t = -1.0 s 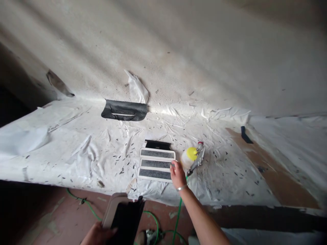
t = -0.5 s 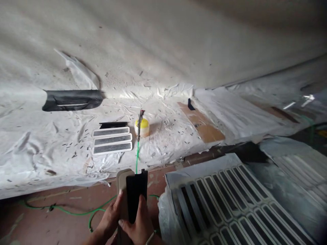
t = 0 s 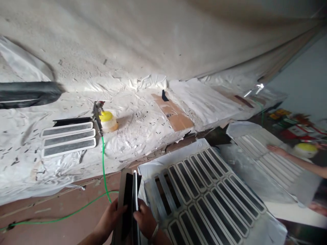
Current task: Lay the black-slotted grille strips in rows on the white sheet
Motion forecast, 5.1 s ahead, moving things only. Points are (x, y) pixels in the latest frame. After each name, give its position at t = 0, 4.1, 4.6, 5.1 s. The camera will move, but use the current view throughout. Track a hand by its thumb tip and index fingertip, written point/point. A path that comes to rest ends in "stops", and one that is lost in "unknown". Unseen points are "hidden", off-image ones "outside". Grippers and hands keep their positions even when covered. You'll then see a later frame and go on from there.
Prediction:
black-slotted grille strip with white frame: (136, 206) (128, 200) (138, 200) (147, 200)
left hand: (129, 205)/(128, 202) (121, 203)/(125, 200) (132, 228)/(135, 202) (127, 205)/(132, 203)
right hand: (133, 213)/(129, 200) (116, 218)/(121, 198) unknown

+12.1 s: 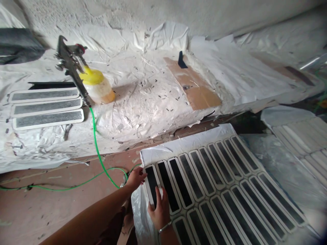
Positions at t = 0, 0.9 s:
right hand: (153, 203)/(157, 187) (167, 215)/(168, 218)

